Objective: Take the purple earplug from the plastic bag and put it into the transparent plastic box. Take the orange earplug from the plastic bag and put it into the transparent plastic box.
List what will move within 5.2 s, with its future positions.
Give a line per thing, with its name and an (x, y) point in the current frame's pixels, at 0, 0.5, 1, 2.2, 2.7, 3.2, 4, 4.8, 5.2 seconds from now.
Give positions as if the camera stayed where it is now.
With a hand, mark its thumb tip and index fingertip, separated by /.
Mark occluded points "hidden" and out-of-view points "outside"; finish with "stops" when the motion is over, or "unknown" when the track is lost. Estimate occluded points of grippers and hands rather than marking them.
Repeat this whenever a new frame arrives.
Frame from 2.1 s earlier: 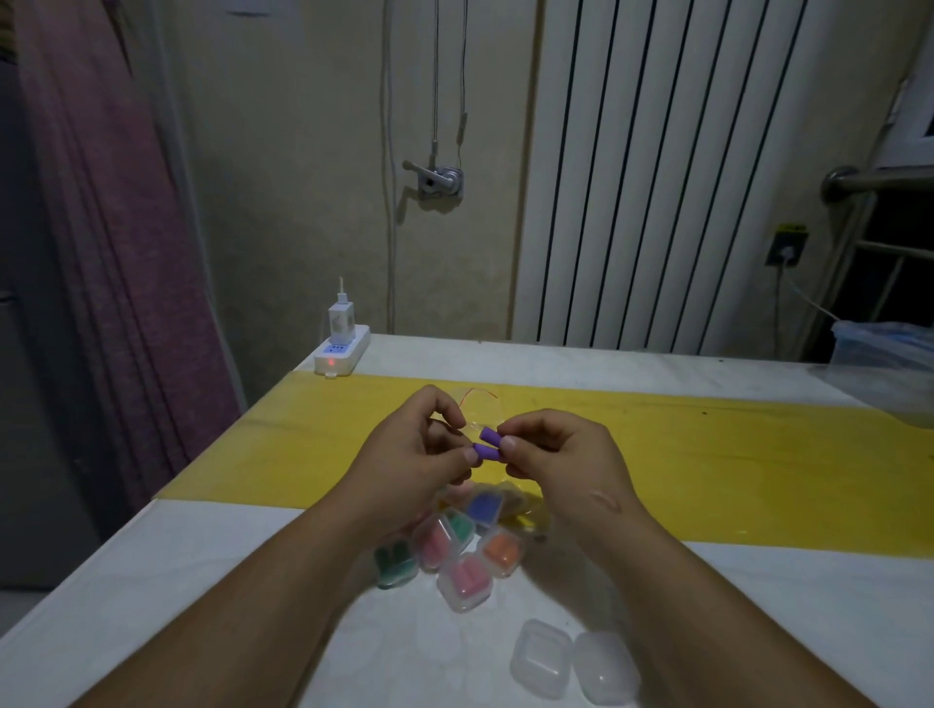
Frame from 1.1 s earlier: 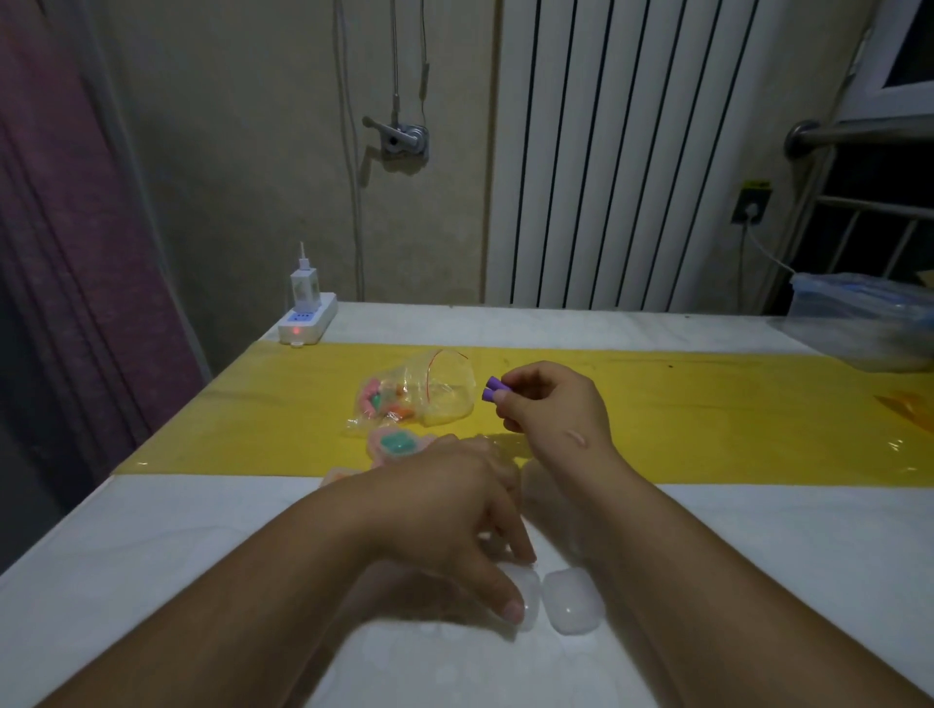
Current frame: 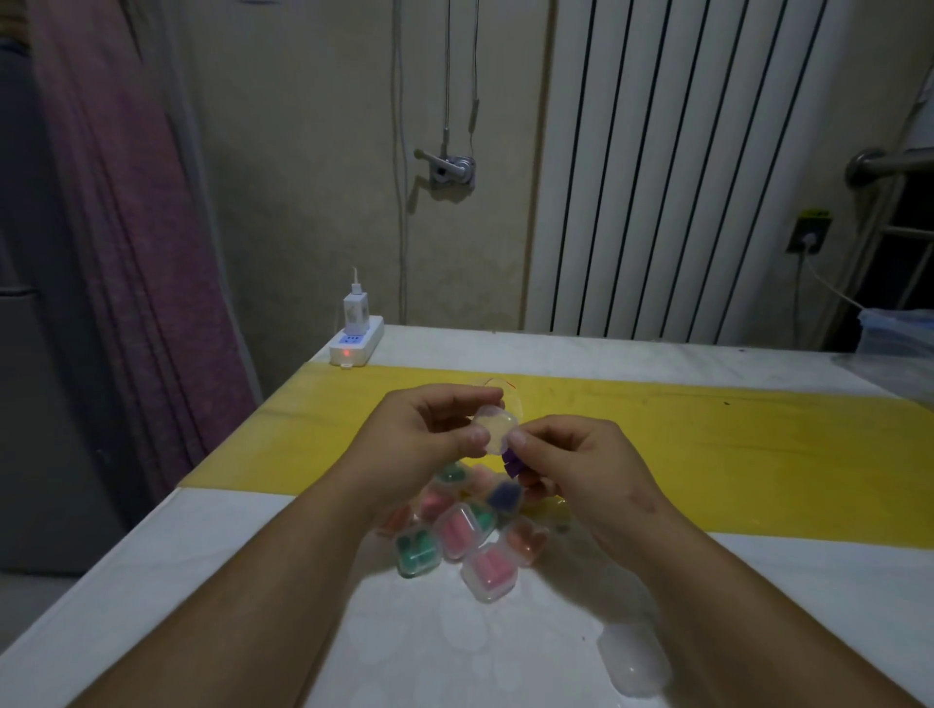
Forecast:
purple earplugs: (514, 461) (516, 459) (514, 461) (538, 421) (503, 424) (504, 435) (514, 428) (497, 510) (497, 510)
transparent plastic box: (493, 429) (493, 436) (496, 433) (479, 427) (484, 429) (486, 431) (514, 428) (497, 510) (497, 510)
left hand: (484, 434)/(501, 393) (492, 449)/(510, 414) (502, 440)/(490, 423) (485, 450)/(498, 410) (503, 459)/(504, 413) (507, 460)/(504, 410) (507, 436)/(501, 413) (405, 413)/(427, 386) (437, 421)/(436, 401)
right hand: (511, 435)/(502, 452) (515, 434)/(502, 450) (505, 423)/(498, 455) (551, 418)/(537, 408) (515, 415)/(516, 413) (512, 417)/(520, 413) (541, 402)/(512, 421) (497, 461)/(507, 470) (520, 421)/(506, 421)

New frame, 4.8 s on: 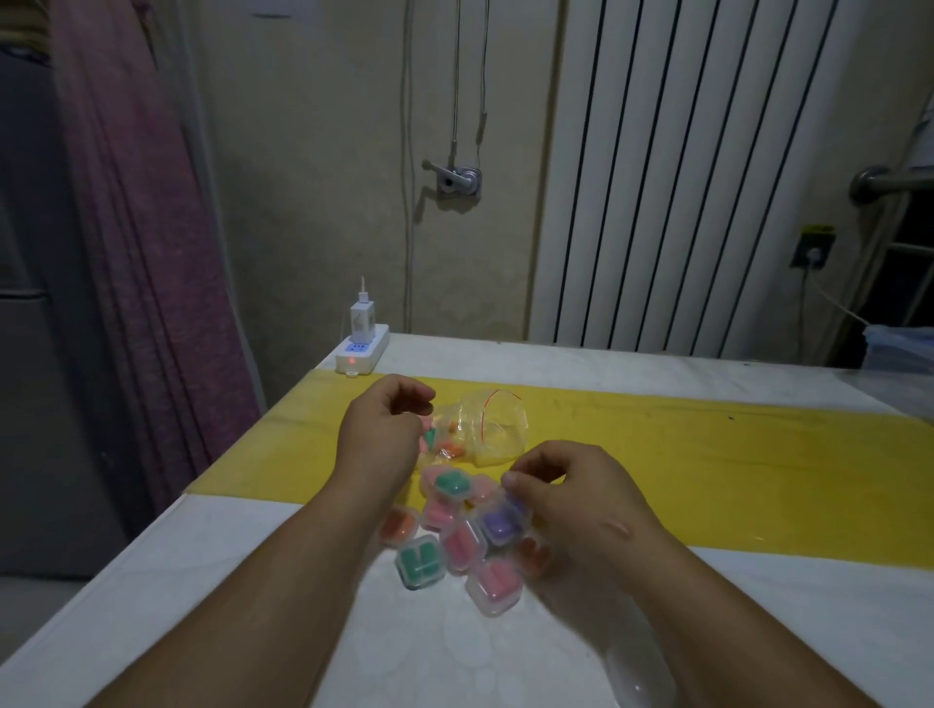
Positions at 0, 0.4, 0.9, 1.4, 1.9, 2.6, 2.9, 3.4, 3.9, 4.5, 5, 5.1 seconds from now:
orange earplugs: (451, 447) (451, 447) (451, 447) hidden hidden hidden (546, 430) (533, 440) hidden hidden hidden hidden
pink earplugs: hidden hidden hidden hidden (452, 432) (526, 405) (550, 414) (537, 426) (472, 437) hidden hidden hidden
clear plastic zip bag: (474, 428) (474, 428) (442, 421) (434, 424) (446, 421) (468, 428) (484, 432) (484, 432) (454, 430) (440, 426) stops
left hand: (412, 424)/(433, 396) (443, 432)/(442, 411) (414, 430)/(425, 408) (418, 436)/(429, 413) (413, 438)/(429, 416) (417, 443)/(426, 446) (449, 414)/(460, 406) (422, 415)/(455, 391) (433, 444)/(435, 420) (428, 437)/(430, 443) stops
right hand: (503, 474)/(512, 483) (525, 433)/(511, 433) (480, 429)/(459, 431) (457, 449)/(448, 452) (453, 444)/(461, 430) (517, 396)/(520, 401) (552, 424)/(546, 422) (534, 426)/(538, 430) (485, 441)/(474, 447) (455, 439)/(448, 431) (448, 431)/(445, 405) (450, 429)/(442, 402)

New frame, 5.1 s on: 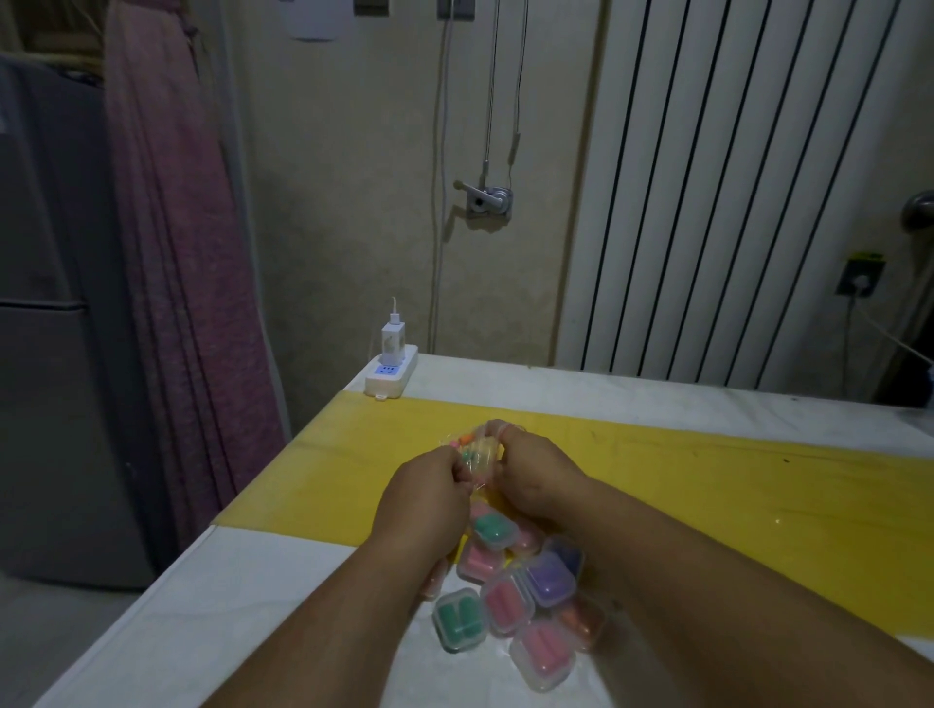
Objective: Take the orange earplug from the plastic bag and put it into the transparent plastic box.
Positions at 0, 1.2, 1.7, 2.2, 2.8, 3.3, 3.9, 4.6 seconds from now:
orange earplugs: hidden hidden hidden (523, 458) (522, 469) (593, 488) (579, 521) (574, 502)
clear plastic zip bag: (477, 455) (472, 455) (472, 458) (494, 459) (503, 464) (564, 485) stops
left hand: (462, 470)/(466, 477) (458, 476)/(461, 483) (458, 474)/(464, 480) (451, 477)/(459, 480) (452, 477)/(459, 482) (477, 453)/(472, 459) (561, 500)/(568, 505) (570, 490)/(570, 486)
right hand: (485, 464)/(476, 434) (493, 468)/(491, 463) (485, 470)/(481, 467) (523, 455)/(518, 452) (530, 467)/(516, 468) (586, 479)/(591, 477) (573, 498)/(594, 504) (588, 505)/(588, 481)

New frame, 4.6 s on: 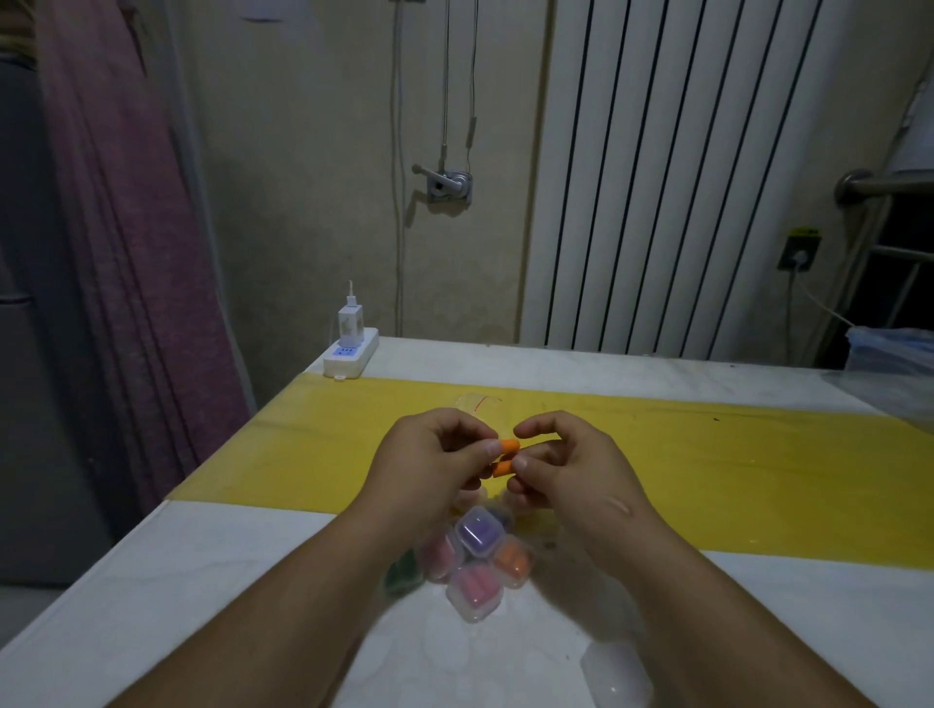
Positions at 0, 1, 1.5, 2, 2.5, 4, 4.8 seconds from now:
transparent plastic box: (617, 676) (617, 676) (552, 499) (479, 438) (485, 439) (486, 435) (486, 446)
orange earplugs: (505, 455) (547, 448) (542, 439) (520, 463) (519, 461) (521, 446) (519, 457)
left hand: (500, 444)/(500, 441) (636, 625)/(592, 563) (556, 494)/(580, 482) (460, 425)/(493, 417) (467, 428)/(491, 417) (471, 450)/(488, 417) (482, 473)/(490, 413)
right hand: (519, 458)/(517, 437) (561, 442)/(553, 436) (550, 439)/(548, 430) (523, 443)/(511, 451) (487, 463)/(497, 457) (502, 452)/(502, 438) (498, 457)/(495, 450)

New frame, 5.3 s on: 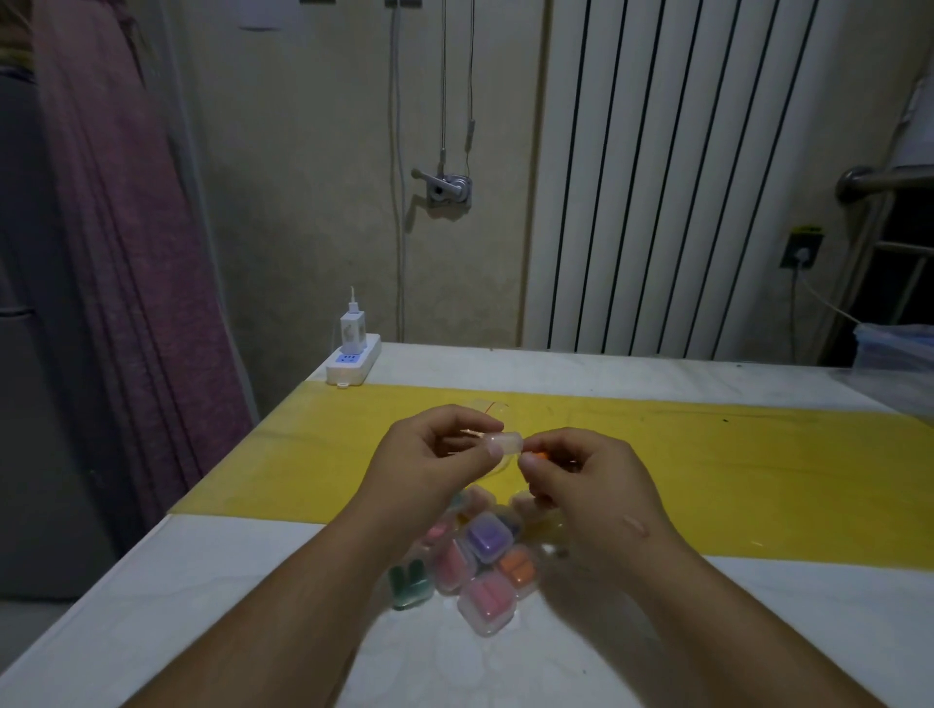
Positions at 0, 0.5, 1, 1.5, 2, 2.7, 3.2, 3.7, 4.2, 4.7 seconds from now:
transparent plastic box: (504, 444) (497, 451) (497, 450) (505, 448) (496, 447) (496, 444) (488, 445) (485, 455) stops
orange earplugs: (539, 458) (515, 484) (521, 476) (530, 474) (523, 474) (512, 475) (525, 455) (538, 436) (506, 452) (507, 459)
left hand: (502, 446)/(503, 429) (510, 466)/(503, 442) (500, 478)/(507, 413) (490, 469)/(506, 408) (490, 480)/(512, 416) (508, 454)/(487, 438) (470, 420)/(478, 401) (494, 474)/(502, 429) (511, 477)/(508, 431) (507, 484)/(507, 440)
right hand: (520, 454)/(514, 451) (508, 461)/(498, 479) (517, 458)/(502, 470) (523, 451)/(508, 461) (516, 455)/(498, 455) (508, 461)/(501, 470) (508, 464)/(505, 473) (540, 433)/(545, 428) (515, 451)/(514, 441) (514, 454)/(513, 452)

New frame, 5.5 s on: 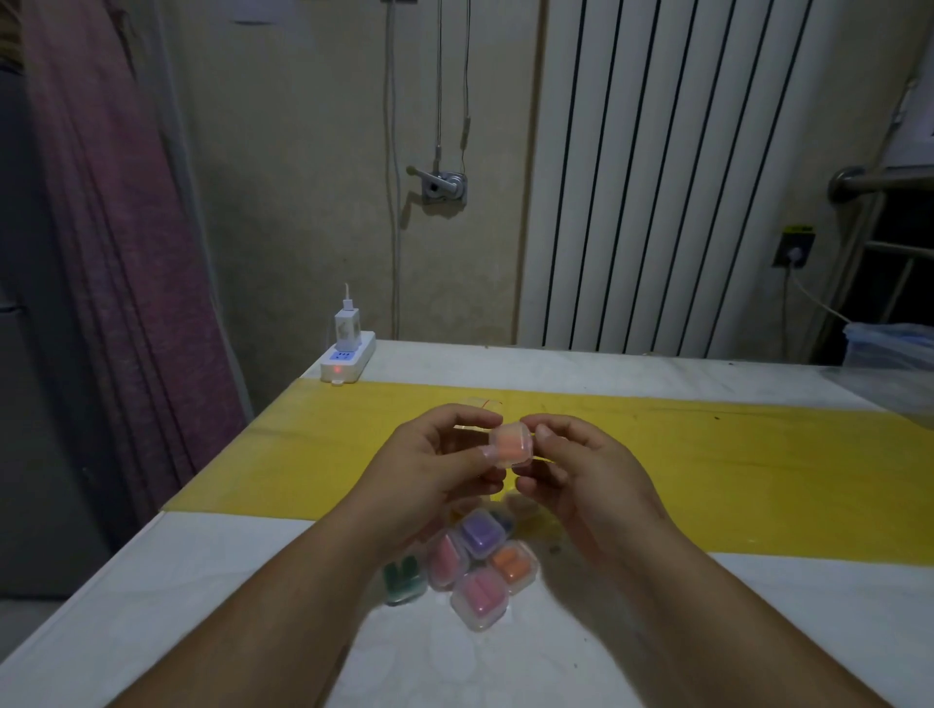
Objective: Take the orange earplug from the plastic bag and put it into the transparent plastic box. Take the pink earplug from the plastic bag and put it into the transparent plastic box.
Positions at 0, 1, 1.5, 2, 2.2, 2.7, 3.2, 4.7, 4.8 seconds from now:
transparent plastic box: (511, 444) (534, 551) stops
orange earplugs: (509, 445) (534, 553) stops
pink earplugs: hidden (438, 456) (438, 456) hidden hidden hidden hidden (521, 466) (513, 471)
clear plastic zip bag: hidden (450, 436) (450, 436) (428, 439) (422, 439) (416, 441) (414, 442) (473, 440) (473, 440)
left hand: (499, 452)/(504, 426) (388, 433)/(417, 396) (379, 455)/(394, 421) (387, 459)/(410, 436) (397, 454)/(396, 444) (386, 455)/(396, 457) (389, 453)/(393, 458) (411, 427)/(433, 414) (432, 419)/(454, 411)
right hand: (527, 430)/(517, 428) (532, 528)/(549, 533) (511, 429)/(485, 430) (453, 462)/(440, 466) (451, 456)/(438, 459) (440, 444)/(428, 464) (415, 459)/(400, 458) (526, 457)/(514, 469) (515, 467)/(506, 477)

